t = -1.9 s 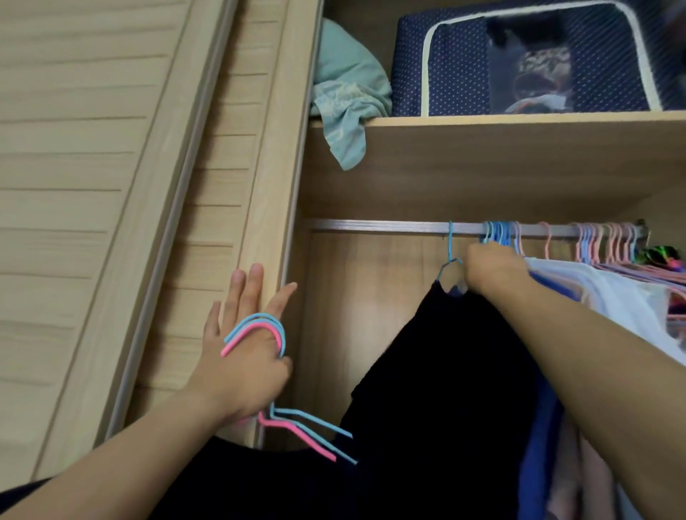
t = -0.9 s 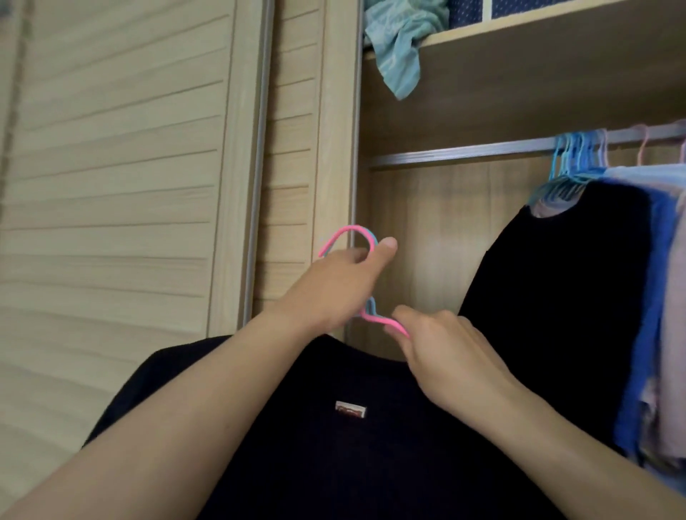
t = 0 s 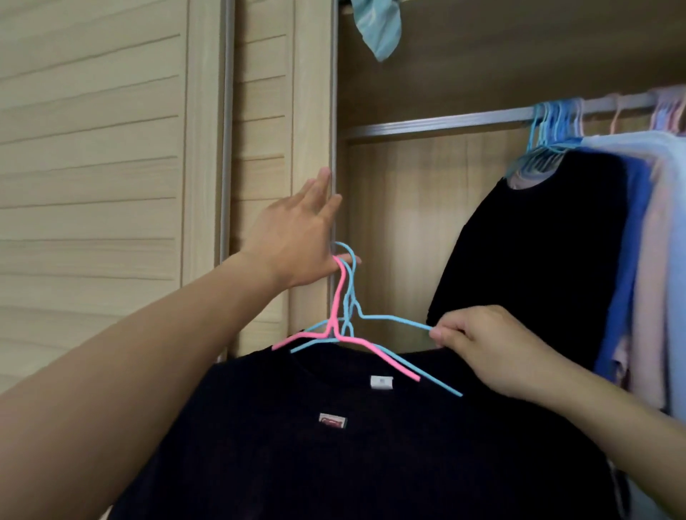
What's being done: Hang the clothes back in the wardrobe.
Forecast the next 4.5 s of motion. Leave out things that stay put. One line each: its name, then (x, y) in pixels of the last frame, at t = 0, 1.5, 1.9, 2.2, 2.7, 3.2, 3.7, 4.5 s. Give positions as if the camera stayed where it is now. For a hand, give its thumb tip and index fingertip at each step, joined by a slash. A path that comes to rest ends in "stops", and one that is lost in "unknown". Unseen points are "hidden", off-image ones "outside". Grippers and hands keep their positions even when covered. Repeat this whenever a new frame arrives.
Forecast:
black T-shirt with small chest patch: (504, 429) (502, 259) (520, 279) (534, 283) (543, 293) stops
black printed T-shirt on pink hanger: (332, 466) (299, 321) (353, 338) (362, 349) (359, 381) (344, 422) (478, 388) (684, 429)
black T-shirt with red-and-white neck label: (382, 386) hidden hidden hidden hidden hidden (300, 297) (339, 441)
left hand: (361, 253)/(339, 185) (336, 219)/(323, 161) (335, 218)/(324, 157) (339, 217)/(326, 154) (347, 206)/(332, 141) (345, 213)/(332, 144) (344, 212)/(328, 143) (348, 214)/(333, 159)
right hand: (430, 324)/(442, 352) (521, 117)/(519, 113) (533, 165)/(536, 153) (605, 179)/(603, 179) (486, 210)/(494, 215) (415, 335)/(423, 335) (599, 227)/(593, 230) (582, 210)/(580, 213)

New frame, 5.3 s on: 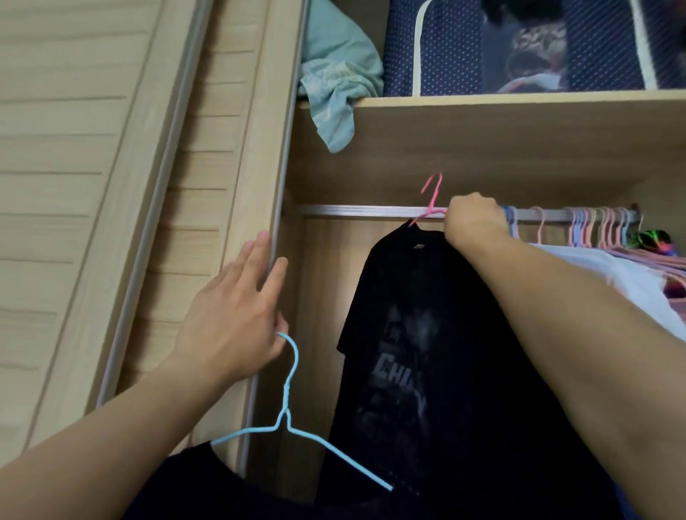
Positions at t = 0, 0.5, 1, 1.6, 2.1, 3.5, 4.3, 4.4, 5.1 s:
black printed T-shirt on pink hanger: (439, 375) (465, 395) (495, 411) (491, 405) (491, 405) hidden hidden hidden hidden
black T-shirt with red-and-white neck label: (204, 493) (230, 487) outside outside outside (489, 416) (503, 402) (517, 405) (585, 470)
bunch of blue, pink and white shirts on hangers: (622, 284) (622, 284) (622, 284) (622, 284) (622, 284) (622, 284) (617, 263) (618, 258) hidden
left hand: (274, 327)/(274, 266) (268, 327)/(274, 264) (272, 327)/(278, 260) (269, 302)/(273, 243) (308, 333)/(301, 279) (262, 323)/(259, 285) (296, 297)/(286, 262) (292, 295)/(282, 262) (291, 387)/(291, 337)
right hand: (465, 225)/(464, 219) (482, 245)/(481, 236) (500, 266)/(511, 254) outside (597, 427)/(609, 431) (492, 252)/(497, 245) (514, 287)/(527, 249) (536, 291)/(545, 254) (398, 373)/(396, 359)

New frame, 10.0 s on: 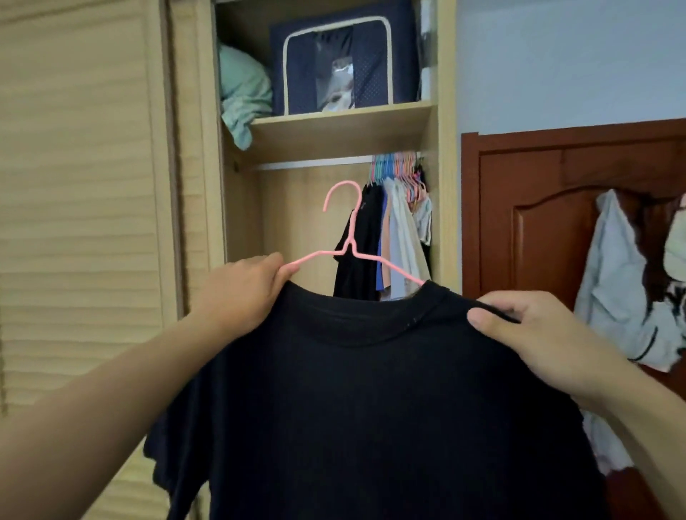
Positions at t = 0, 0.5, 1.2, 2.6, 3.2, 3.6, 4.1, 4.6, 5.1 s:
plain black T-shirt on pink hanger: (375, 423) (336, 306) (314, 249) (352, 357) stops
left hand: (291, 266)/(270, 282) (287, 240)/(277, 232) (238, 239)/(236, 213) (208, 352)/(210, 344) outside outside outside unknown
right hand: (467, 312)/(458, 332) (368, 242)/(364, 253) (324, 198)/(326, 205) (222, 313)/(217, 315) outside outside outside outside outside

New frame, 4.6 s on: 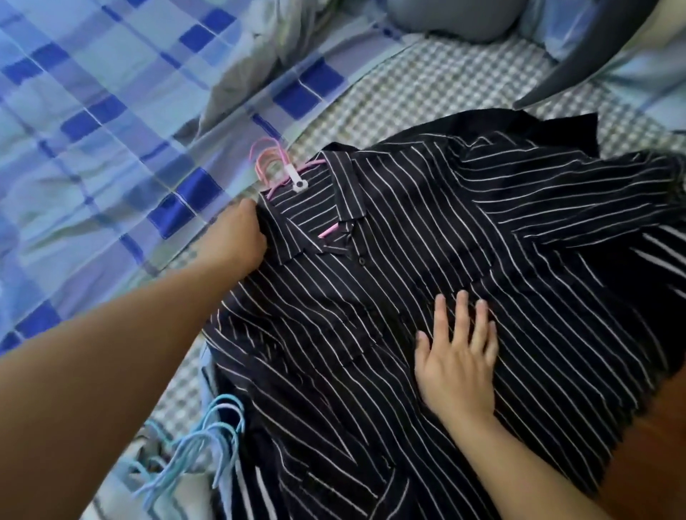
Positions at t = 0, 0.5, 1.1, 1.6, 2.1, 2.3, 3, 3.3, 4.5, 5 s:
black pinstriped shirt: (429, 311) (488, 364) (501, 398) (506, 387) (501, 392) outside hidden hidden hidden hidden
black button shirt with white script logo: (504, 124) (504, 124) (376, 268) (385, 265) (397, 310) (524, 364) hidden hidden hidden hidden
left hand: (249, 234)/(252, 219) (410, 451)/(453, 408) (245, 296)/(244, 289) (250, 260)/(254, 245) outside/(277, 456) unknown
right hand: (422, 335)/(447, 300) (497, 396)/(493, 325) outside (542, 436)/(541, 421) (643, 493)/(603, 470) unknown

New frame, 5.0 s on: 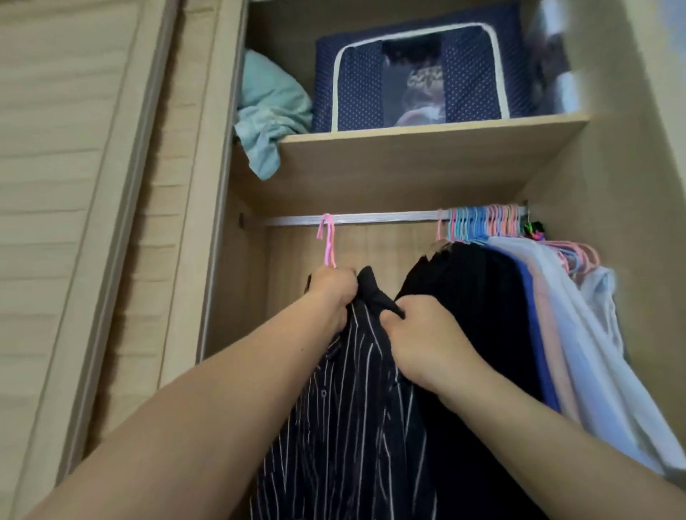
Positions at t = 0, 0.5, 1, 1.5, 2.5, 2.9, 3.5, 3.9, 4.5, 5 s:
black pinstriped shirt: (348, 429) (228, 368) (222, 366) (271, 370) (325, 367) (361, 343) (425, 352) (418, 356) hidden hidden
black button shirt with white script logo: (461, 461) (351, 361) (364, 344) (410, 347) (471, 271) (471, 271) (471, 271) (471, 271) hidden hidden
left hand: (362, 268)/(355, 275) (259, 294)/(253, 296) (253, 284)/(252, 287) (270, 287)/(269, 290) (240, 291)/(239, 272) (214, 293)/(226, 277) (214, 294)/(222, 285) (216, 294)/(221, 280) outside unknown
right hand: (386, 311)/(395, 331) (387, 258)/(395, 268) (389, 257)/(391, 256) (435, 257)/(445, 250) (353, 288)/(359, 295) (369, 245)/(370, 244) (448, 256)/(450, 256) (378, 267)/(379, 263) outside unknown

